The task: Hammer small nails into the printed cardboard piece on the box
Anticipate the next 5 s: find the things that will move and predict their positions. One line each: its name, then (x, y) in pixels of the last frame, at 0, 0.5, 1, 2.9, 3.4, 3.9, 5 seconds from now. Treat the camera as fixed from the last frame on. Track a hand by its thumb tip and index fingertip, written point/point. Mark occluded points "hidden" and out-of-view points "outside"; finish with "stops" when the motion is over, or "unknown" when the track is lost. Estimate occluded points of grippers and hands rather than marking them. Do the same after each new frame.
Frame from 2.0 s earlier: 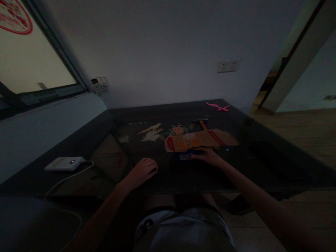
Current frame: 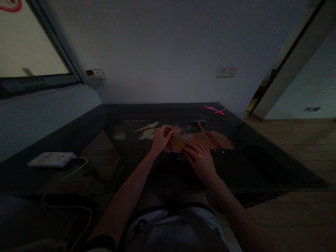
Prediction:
wooden-handled hammer: (201, 127) (201, 127) (201, 127) hidden (204, 128) (226, 115) (215, 134)
left hand: (172, 131)/(172, 131) (175, 130)/(175, 130) (174, 132)/(174, 132) (176, 132)/(176, 131) (177, 133)/(176, 132) (179, 133)/(179, 132) (178, 136)/(179, 135)
right hand: (186, 153)/(183, 148) (234, 145)/(230, 143) unknown

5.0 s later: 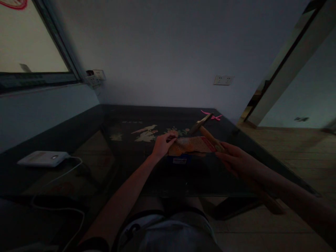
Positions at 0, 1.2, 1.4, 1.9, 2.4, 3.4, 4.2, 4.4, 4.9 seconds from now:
wooden-handled hammer: (211, 139) (194, 133) (191, 138) (195, 134) (194, 134) (192, 138) (192, 137) (200, 134) (209, 138)
right hand: (213, 155)/(210, 148) (197, 148)/(200, 147) (196, 149)/(198, 149) (198, 148)/(199, 148) (198, 148)/(198, 148) (197, 149)/(195, 148) (197, 149)/(194, 147) (204, 146)/(204, 145) (211, 150)/(211, 149)

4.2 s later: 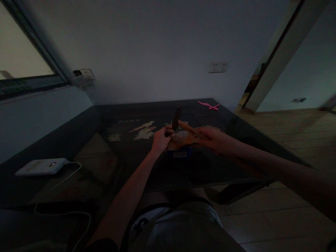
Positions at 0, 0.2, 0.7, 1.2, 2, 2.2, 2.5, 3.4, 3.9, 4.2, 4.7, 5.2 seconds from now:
wooden-handled hammer: (190, 130) (197, 125) (207, 129) (209, 131) (232, 142) (232, 143) (233, 143) (220, 145) (200, 120) (189, 129) (189, 125) (188, 126)
small nail: hidden hidden hidden hidden (143, 150) (143, 150) (143, 142) (173, 135) stops
left hand: (173, 135)/(173, 129) (174, 135)/(173, 130) (172, 135)/(172, 129) (152, 134)/(152, 128) (144, 150)/(141, 153) (142, 150)/(140, 153) (143, 137)/(142, 141) (173, 132)/(172, 131) stops
right hand: (195, 141)/(193, 139) (203, 137)/(202, 137) (211, 141)/(210, 139) (210, 141)/(207, 137) (230, 159)/(226, 149) (230, 160)/(226, 150) (230, 160)/(226, 152) (218, 161)/(215, 158) (203, 137)/(203, 137) (194, 139)/(196, 140) stops

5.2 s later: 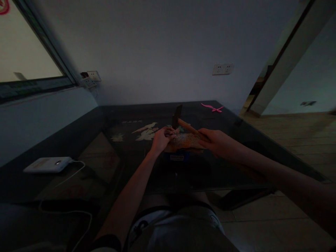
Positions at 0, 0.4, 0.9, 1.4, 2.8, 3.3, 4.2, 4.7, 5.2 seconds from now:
wooden-handled hammer: (191, 129) (189, 130) (189, 134) (192, 131) (217, 141) (227, 149) (221, 149) (219, 149) (209, 134)
small nail: hidden hidden hidden hidden (144, 153) (143, 153) (178, 132) (178, 136) (177, 137)
left hand: (176, 137)/(174, 132) (176, 137)/(173, 132) (176, 137)/(173, 131) (176, 137)/(174, 132) (152, 129)/(152, 129) (141, 154)/(140, 154) (177, 130)/(178, 130) (178, 134)/(178, 134) (177, 137)/(178, 135)
right hand: (197, 142)/(197, 143) (196, 143)/(196, 144) (196, 143)/(196, 143) (199, 142)/(197, 142) (223, 161)/(218, 156) (231, 170)/(225, 161) (224, 169)/(219, 161) (223, 169)/(218, 163) (213, 152)/(208, 146)

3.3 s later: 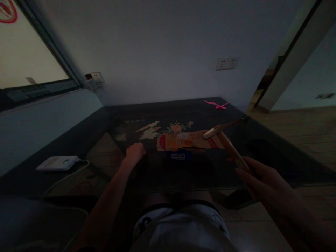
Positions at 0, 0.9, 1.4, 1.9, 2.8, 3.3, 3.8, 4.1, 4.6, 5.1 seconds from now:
wooden-handled hammer: (230, 148) (223, 147) (221, 147) (210, 132) (195, 131) (196, 128) (195, 126) (195, 130) (196, 127) (191, 129)
small nail: (145, 152) (179, 130) (179, 135) stops
left hand: (143, 153)/(143, 152) (178, 128)/(179, 128) (179, 133)/(180, 132) (179, 135)/(180, 133) (180, 135)/(179, 131) stops
right hand: (233, 169)/(228, 160) (227, 168)/(222, 160) (225, 168)/(221, 162) (214, 151)/(210, 144) (203, 142)/(200, 142) (202, 141)/(200, 142) (204, 140)/(201, 141) (202, 142)/(199, 142) (204, 141)/(200, 141) (198, 142)/(197, 141)

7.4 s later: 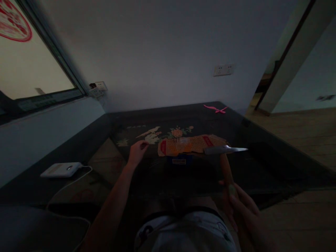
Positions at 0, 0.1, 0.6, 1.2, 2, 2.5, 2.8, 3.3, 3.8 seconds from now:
wooden-handled hammer: (227, 171) (225, 172) (220, 175) (219, 178) (212, 138) (198, 133) (197, 127) (195, 135) (195, 136)
small nail: (148, 145) (148, 144) (150, 131) (181, 136) (181, 139) stops
left hand: (148, 146)/(149, 145) (147, 144)/(148, 143) (151, 132)/(148, 128) (182, 134)/(181, 134) (182, 139)/(181, 137) stops
right hand: (227, 192)/(218, 182) (225, 193)/(216, 182) (220, 198)/(213, 188) (220, 202)/(214, 193) (216, 158)/(212, 155) (206, 146)/(206, 147) (205, 144)/(207, 145) (204, 147)/(204, 148) (203, 148)/(201, 148)

